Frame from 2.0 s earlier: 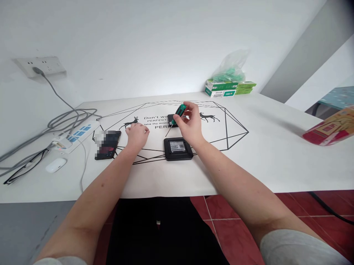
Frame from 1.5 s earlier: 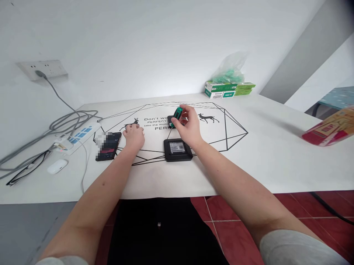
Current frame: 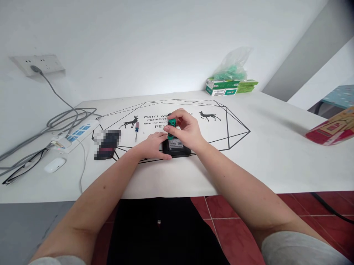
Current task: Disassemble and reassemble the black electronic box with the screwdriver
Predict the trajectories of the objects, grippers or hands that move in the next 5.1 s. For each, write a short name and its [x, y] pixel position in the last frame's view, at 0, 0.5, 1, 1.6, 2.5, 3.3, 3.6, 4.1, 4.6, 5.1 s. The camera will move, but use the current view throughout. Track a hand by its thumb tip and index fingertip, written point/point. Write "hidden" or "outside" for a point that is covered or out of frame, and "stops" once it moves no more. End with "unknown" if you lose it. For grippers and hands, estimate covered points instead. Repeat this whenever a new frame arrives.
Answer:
green and black screwdriver: [171, 129] [169, 131] [168, 131] [168, 131] [169, 129] [172, 125] [176, 120] [177, 119] [181, 115] [198, 110]
left hand: [171, 159]/[174, 140] [172, 159]/[173, 141] [171, 159]/[173, 140] [172, 159]/[173, 140] [171, 159]/[173, 140] [171, 160]/[174, 138] [169, 150]/[169, 143] [168, 143]/[163, 144] [145, 130]/[147, 132] [139, 130]/[139, 128]
right hand: [163, 128]/[167, 120] [166, 128]/[163, 122] [170, 122]/[166, 124] [169, 122]/[163, 121] [172, 122]/[163, 120] [165, 126]/[170, 113] [170, 118]/[178, 108] [173, 115]/[180, 106] [176, 113]/[182, 105] [189, 111]/[190, 108]

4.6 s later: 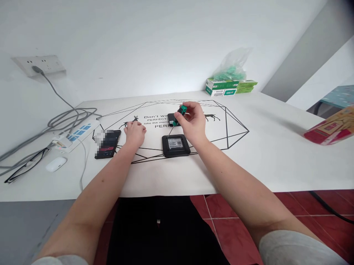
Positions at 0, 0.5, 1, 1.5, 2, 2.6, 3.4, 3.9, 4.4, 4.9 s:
green and black screwdriver: [180, 115] [197, 110] [190, 131] stops
small red and blue screwdriver: [137, 128] [137, 128] [136, 120] [139, 120] [142, 121] [148, 122] [140, 123] [135, 128] [137, 124] [144, 125]
black electronic box casing: [176, 148] [176, 148] [176, 148] [165, 147] stops
black box cover with label: [175, 144] [175, 144] [175, 144] [165, 143] stops
left hand: [145, 130]/[147, 132] [139, 130]/[139, 127] [137, 124]/[132, 118] [145, 119]/[141, 119] [149, 122]/[145, 121] [155, 126]/[151, 122] [149, 124]/[142, 118] [145, 128]/[131, 121] [144, 121]/[132, 113] [150, 123]/[145, 114]
right hand: [176, 113]/[181, 105] [189, 111]/[190, 108] [180, 125]/[181, 122] [165, 157]/[157, 137] stops

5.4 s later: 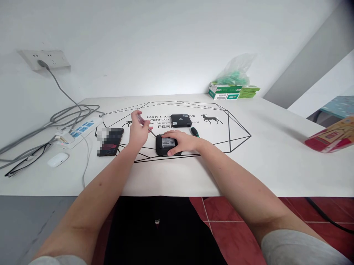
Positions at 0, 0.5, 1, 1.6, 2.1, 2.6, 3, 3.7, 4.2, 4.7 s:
small red and blue screwdriver: [143, 123] [138, 125] [139, 128] [141, 127] [141, 127] [141, 128] [146, 131] [147, 130] [149, 131] [143, 130]
left hand: [148, 121]/[142, 114] [143, 124]/[136, 119] [142, 126]/[136, 122] [144, 125]/[137, 119] [148, 126]/[135, 118] [148, 128]/[138, 120] [153, 132]/[144, 123] [155, 133]/[149, 124] [156, 133]/[150, 126] [149, 130]/[145, 121]
right hand: [166, 157]/[160, 138] [167, 157]/[160, 138] [166, 157]/[160, 138] [166, 157]/[160, 137] [167, 159]/[159, 136] [169, 159]/[158, 137] [175, 159]/[158, 140] [175, 159]/[158, 140] [173, 158]/[158, 139] [171, 154]/[163, 134]

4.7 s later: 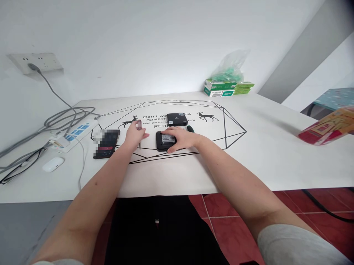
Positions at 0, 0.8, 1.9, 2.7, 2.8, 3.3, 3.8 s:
black electronic box casing: [167, 143] [166, 142] hidden [164, 136] stops
black box cover with label: [167, 138] [166, 138] [169, 128] [172, 154] [169, 154] stops
right hand: [168, 154]/[160, 133] [161, 150]/[157, 135] [164, 135]/[162, 120] [186, 162]/[175, 147] [186, 166]/[175, 150] [181, 167]/[172, 151] [177, 161]/[172, 147]

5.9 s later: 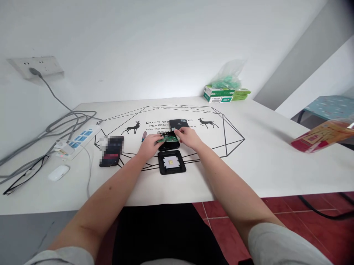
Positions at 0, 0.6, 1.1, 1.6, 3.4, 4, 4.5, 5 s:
green and black screwdriver: [194, 138] [194, 138] [194, 138] [194, 138] hidden [166, 134] [163, 136] [164, 136]
black electronic box casing: [169, 144] [174, 140] [170, 142] [171, 144] [165, 152] stops
green circuit board: [169, 138] [184, 134] [185, 137] [185, 140] [196, 153] stops
left hand: [162, 141]/[165, 138] [165, 144]/[164, 136] [157, 142]/[161, 139] [160, 141]/[162, 139] [163, 171]/[163, 155] [167, 169]/[163, 159] [168, 171]/[167, 155] [168, 171]/[169, 145]
right hand: [174, 129]/[177, 135] [184, 131]/[183, 128] [189, 132]/[186, 130] [188, 133]/[189, 129] unknown

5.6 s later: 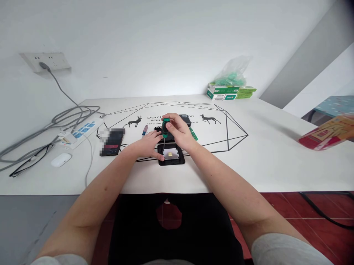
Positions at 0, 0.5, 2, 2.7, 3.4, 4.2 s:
left hand: [165, 159]/[165, 138] [166, 159]/[164, 138] [163, 161]/[168, 138] [164, 162]/[166, 138] [164, 159]/[165, 139] [167, 163]/[163, 152]
right hand: [166, 123]/[162, 118] [171, 118]/[166, 119] [162, 127]/[168, 120] [171, 121]/[164, 120] [169, 123]/[165, 117] [162, 129]/[166, 118]

